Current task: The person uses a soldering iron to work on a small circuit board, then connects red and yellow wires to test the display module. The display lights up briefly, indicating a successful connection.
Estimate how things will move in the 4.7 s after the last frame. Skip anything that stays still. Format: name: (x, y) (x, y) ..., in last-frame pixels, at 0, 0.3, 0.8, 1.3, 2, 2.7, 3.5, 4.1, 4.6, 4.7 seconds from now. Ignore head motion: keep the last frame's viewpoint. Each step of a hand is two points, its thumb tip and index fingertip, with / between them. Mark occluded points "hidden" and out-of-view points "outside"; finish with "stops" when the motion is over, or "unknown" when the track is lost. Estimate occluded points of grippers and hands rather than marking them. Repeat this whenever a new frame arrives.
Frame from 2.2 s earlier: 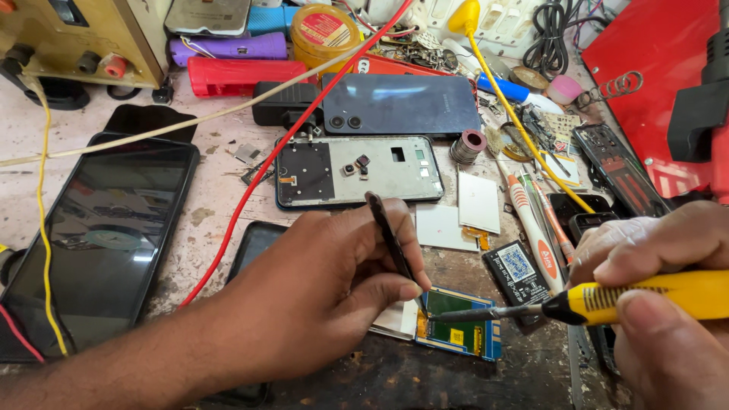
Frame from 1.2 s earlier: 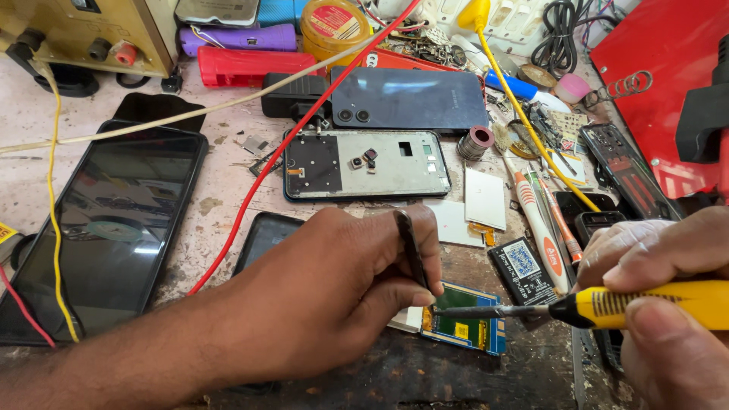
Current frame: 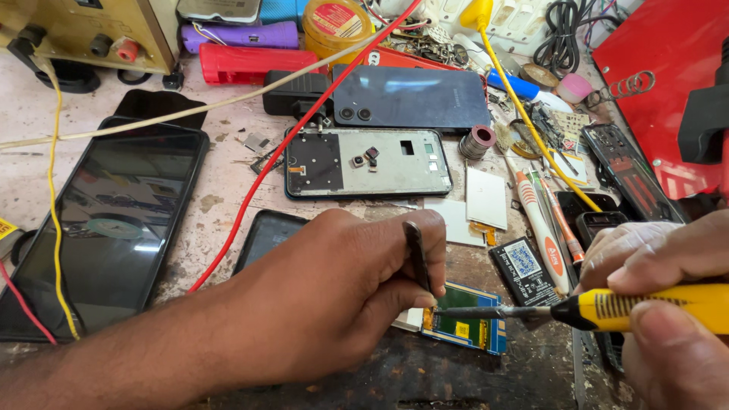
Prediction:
right hand: (657, 309)/(642, 268) (663, 306)/(646, 281) (656, 307)/(639, 271) (657, 310)/(639, 279) (658, 306)/(644, 278) (658, 303)/(646, 286) (655, 309)/(639, 281) (662, 297)/(646, 274) (655, 295)/(641, 279) (657, 296)/(641, 265)

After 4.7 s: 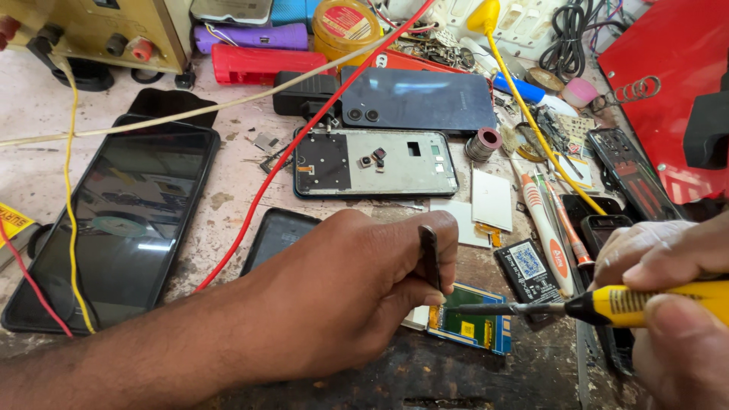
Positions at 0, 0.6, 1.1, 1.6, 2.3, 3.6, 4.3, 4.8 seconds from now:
right hand: (664, 295)/(647, 264) (661, 301)/(645, 284) (658, 297)/(647, 264) (665, 306)/(643, 277) (668, 296)/(650, 269) (671, 303)/(651, 286) (664, 312)/(647, 281) (661, 309)/(646, 289)

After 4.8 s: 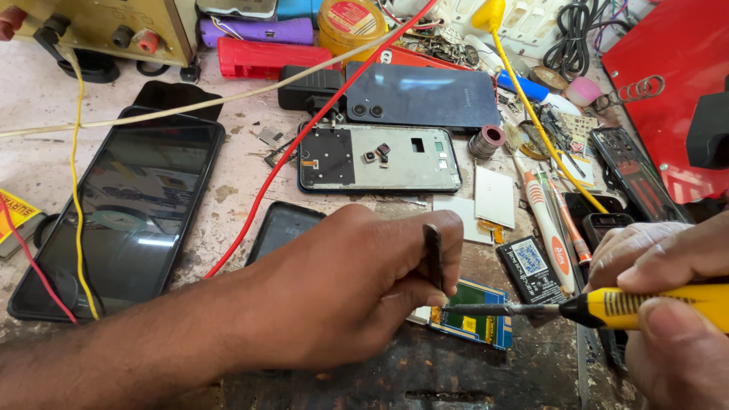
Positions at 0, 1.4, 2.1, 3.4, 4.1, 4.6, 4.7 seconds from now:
right hand: (665, 304)/(650, 284) (668, 307)/(652, 272) (671, 304)/(653, 277) (672, 312)/(654, 293) (665, 310)/(650, 300) (670, 308)/(653, 296) (661, 312)/(648, 301)

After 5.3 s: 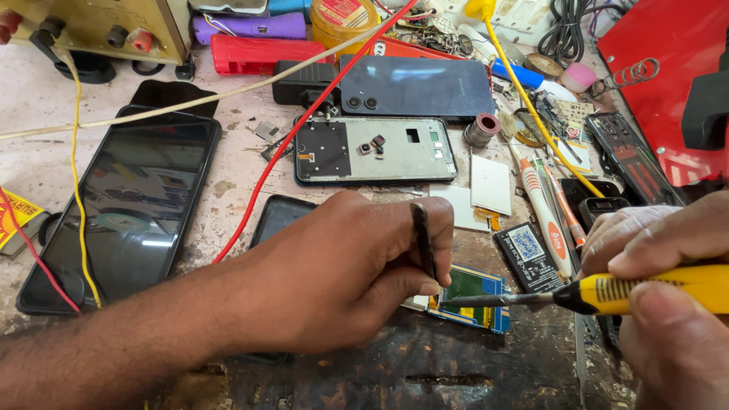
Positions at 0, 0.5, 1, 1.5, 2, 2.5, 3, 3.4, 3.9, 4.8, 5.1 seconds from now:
yellow soldering iron: (598, 294) (599, 296) (597, 299) (603, 299) (612, 293) (643, 284) (611, 285) (606, 283) outside (720, 71) (720, 71)
metal tweezers: (427, 252) (426, 253) (428, 254) (428, 254) (426, 252) (405, 198) (423, 236) (424, 238) (407, 177) (445, 196) (445, 196)
left hand: (422, 284)/(428, 268) (425, 284)/(428, 267) (425, 286)/(428, 270) (427, 287)/(430, 271) (428, 284)/(430, 268) (424, 233)/(429, 206) (435, 270)/(432, 251) (434, 272)/(431, 253) (414, 206)/(419, 184) (435, 301)/(454, 221) (422, 322)/(469, 233)
right hand: (653, 287)/(636, 280) (652, 295)/(640, 287) (658, 295)/(644, 268) (659, 292)/(642, 278) (671, 289)/(651, 256) (706, 275)/(670, 267) (672, 279)/(652, 269) (667, 277)/(649, 267) outside (663, 109)/outside (489, 334)/(550, 248)

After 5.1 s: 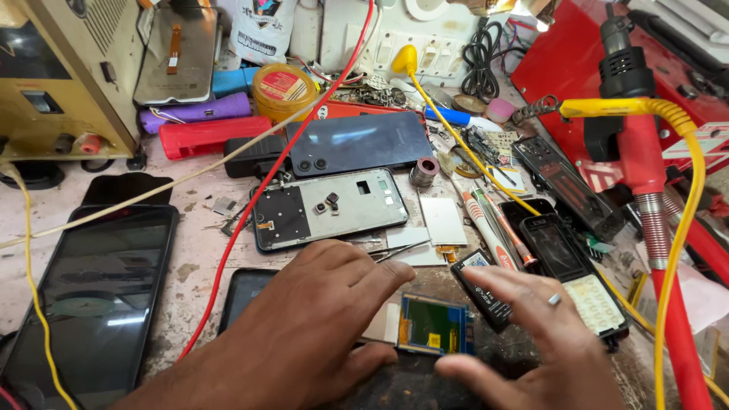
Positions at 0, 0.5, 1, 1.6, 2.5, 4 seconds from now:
blue circuit board with attached display: (418, 322) (452, 294) (453, 297) (460, 300) (471, 306) (469, 309)
left hand: (385, 363)/(408, 274) (413, 328)/(408, 248) (419, 323)/(402, 255) (429, 317)/(407, 260) (442, 321)/(404, 297) (448, 339)/(421, 269)
right hand: (451, 360)/(481, 271) (456, 329)/(486, 233) (458, 328)/(499, 232) (460, 335)/(511, 235) (467, 306)/(503, 251) (474, 328)/(528, 237)

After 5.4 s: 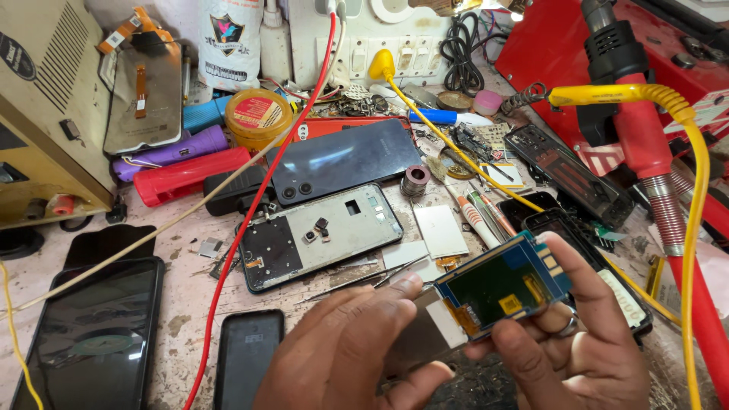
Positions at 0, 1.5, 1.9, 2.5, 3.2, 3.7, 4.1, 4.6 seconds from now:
blue circuit board with attached display: (474, 303) (475, 271) (478, 275) (471, 283) (429, 302) (430, 307) (425, 313) (305, 251)
left hand: (445, 378)/(399, 304) (443, 389)/(409, 321) (447, 390)/(411, 320) (413, 365)/(411, 323) (410, 328)/(384, 280) (417, 337)/(389, 303) (441, 377)/(391, 321) (312, 257)/(296, 238)
right hand: (507, 327)/(552, 245) (518, 280)/(542, 209) (519, 284)/(550, 212) (509, 288)/(535, 231) (474, 320)/(485, 294) (464, 322)/(470, 267) (455, 339)/(457, 286) (521, 271)/(523, 248)

